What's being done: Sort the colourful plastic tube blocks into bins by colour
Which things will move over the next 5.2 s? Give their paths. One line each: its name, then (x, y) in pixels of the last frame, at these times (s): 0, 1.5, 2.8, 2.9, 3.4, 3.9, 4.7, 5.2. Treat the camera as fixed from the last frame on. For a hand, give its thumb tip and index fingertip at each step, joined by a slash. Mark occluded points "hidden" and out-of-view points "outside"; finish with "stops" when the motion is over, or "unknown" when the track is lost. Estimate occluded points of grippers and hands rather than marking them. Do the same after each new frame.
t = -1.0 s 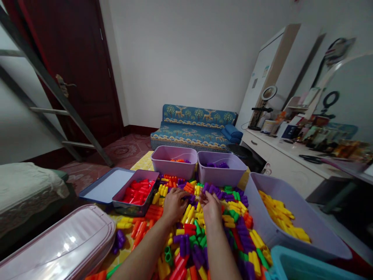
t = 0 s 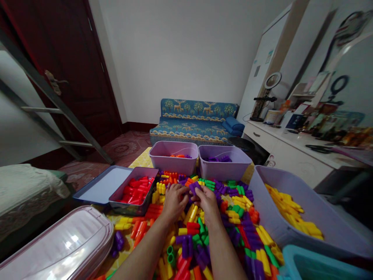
purple tube block: (195, 188) (194, 199) (197, 195) (198, 196) (199, 195) hidden hidden hidden
orange tube block: hidden (191, 184) (183, 181) (185, 184) (187, 187) (189, 187) (185, 187) (186, 186)
left hand: (187, 195)/(192, 192) (185, 201)/(182, 195) (186, 184)/(186, 175) (187, 187)/(188, 178) (191, 192)/(190, 182) (192, 191)/(189, 185) (190, 194)/(189, 177) (191, 189)/(190, 177)
right hand: (195, 187)/(194, 186) (190, 208)/(195, 190) (194, 198)/(196, 192) (195, 198)/(196, 192) (194, 199)/(195, 191) (192, 199)/(189, 186) (191, 196)/(190, 182) (193, 193)/(194, 182)

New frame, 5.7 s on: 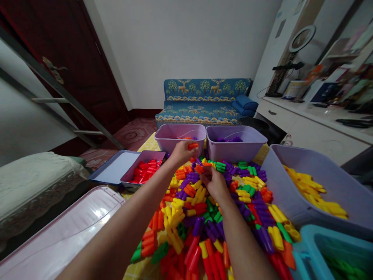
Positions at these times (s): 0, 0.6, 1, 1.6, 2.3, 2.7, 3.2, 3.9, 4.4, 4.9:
orange tube block: (193, 146) (182, 129) hidden hidden hidden hidden hidden hidden hidden hidden
orange tube block: hidden hidden hidden hidden hidden hidden (178, 187) (185, 170) (182, 168) (189, 172)
orange tube block: hidden hidden hidden hidden hidden hidden hidden (192, 174) (212, 164) (201, 174)
left hand: (198, 149)/(198, 145) (184, 133)/(183, 126) (192, 157)/(196, 147) (165, 198)/(183, 183) (186, 173)/(190, 164) (174, 196)/(180, 185) (181, 189)/(179, 184) (191, 170)/(187, 166) (185, 169)/(180, 167) (191, 172)/(190, 166)
right hand: (201, 176)/(201, 169) (200, 178)/(198, 174) (200, 179)/(198, 175) (199, 179)/(197, 175) (206, 173)/(205, 170) (203, 175)/(202, 173) (203, 176)/(201, 174) (192, 177)/(192, 174) (217, 159)/(214, 158) (200, 176)/(198, 170)

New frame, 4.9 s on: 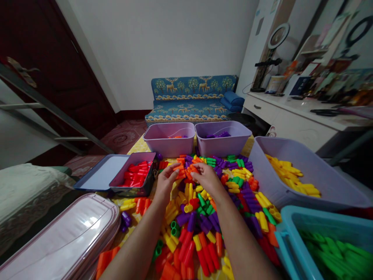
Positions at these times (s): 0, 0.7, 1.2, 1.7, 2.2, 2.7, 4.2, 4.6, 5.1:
orange tube block: (180, 170) (184, 177) (169, 130) hidden hidden hidden hidden hidden hidden
left hand: (181, 170)/(181, 165) (189, 177)/(190, 175) (173, 131)/(172, 129) (187, 182)/(186, 165) (186, 180)/(191, 166) (188, 172)/(193, 162) (192, 168)/(198, 163) stops
right hand: (190, 173)/(189, 168) (193, 167)/(193, 166) (195, 168)/(193, 168) (192, 176)/(200, 163) (193, 176)/(190, 164) (198, 169)/(195, 163) (226, 160)/(233, 152) (215, 170)/(222, 166) (195, 203)/(207, 178)

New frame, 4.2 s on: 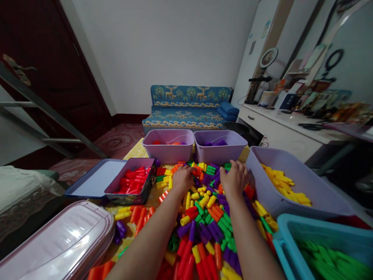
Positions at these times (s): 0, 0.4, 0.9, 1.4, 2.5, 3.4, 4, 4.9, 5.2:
pile of mixed colourful tube blocks: (194, 214) (195, 214) (196, 216) (195, 214) (197, 219) (195, 210) (201, 204) (211, 201) (211, 199)
left hand: (190, 175)/(196, 170) (190, 176)/(196, 170) (191, 175)/(196, 170) (187, 180)/(192, 174) (191, 194)/(198, 172) (175, 265)/(200, 250) (154, 197)/(161, 183) (212, 202)/(211, 183) (210, 201)/(208, 185)
right hand: (224, 168)/(230, 161) (213, 178)/(219, 174) (194, 211)/(206, 186) (202, 189)/(207, 178) (201, 194)/(209, 179) (195, 259)/(189, 225) outside outside/(255, 272) (233, 262)/(249, 233)

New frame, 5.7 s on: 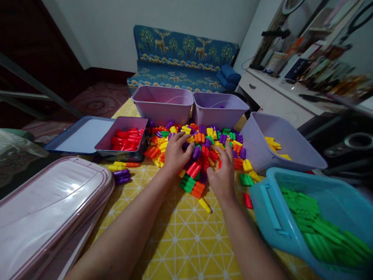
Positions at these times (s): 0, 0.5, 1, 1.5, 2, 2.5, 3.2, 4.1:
orange tube block: hidden hidden hidden hidden (194, 136) (195, 130) (184, 96) hidden
pile of mixed colourful tube blocks: (199, 152) (199, 154) (193, 153) stops
left hand: (193, 143)/(192, 136) (194, 144)/(194, 138) (188, 146)/(182, 135) (180, 142)/(177, 125) (184, 138)/(191, 127) (189, 134)/(191, 127) (185, 94)/(181, 93) (174, 143)/(180, 135)
right hand: (212, 165)/(215, 146) (226, 164)/(225, 157) (196, 144)/(198, 135) (194, 138)/(194, 126) (194, 136)/(191, 130) (197, 133)/(198, 134) (198, 137)/(198, 131) (182, 152)/(179, 145)

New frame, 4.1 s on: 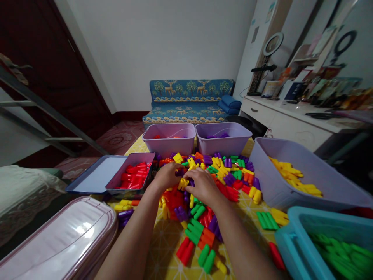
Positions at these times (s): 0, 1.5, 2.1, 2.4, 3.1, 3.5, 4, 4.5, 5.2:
purple tube block: hidden (196, 174) (199, 172) (206, 142) hidden hidden hidden hidden hidden
pile of mixed colourful tube blocks: (198, 188) (199, 189) (199, 189) (199, 189) (198, 190) (199, 190) (199, 193) (199, 195) (197, 197)
left hand: (179, 177)/(185, 167) (192, 181)/(198, 169) (193, 167)/(188, 157) (193, 171)/(193, 167) (185, 170)/(181, 164) (191, 181)/(193, 163) (187, 186)/(190, 162) (183, 198)/(183, 176) (177, 167)/(178, 155)
right hand: (186, 187)/(183, 179) (203, 179)/(198, 167) (199, 176)/(195, 177) (209, 146)/(206, 148) (208, 168)/(214, 163) (194, 169)/(196, 162) (202, 161)/(205, 154) (195, 187)/(202, 176) (203, 168)/(208, 158)

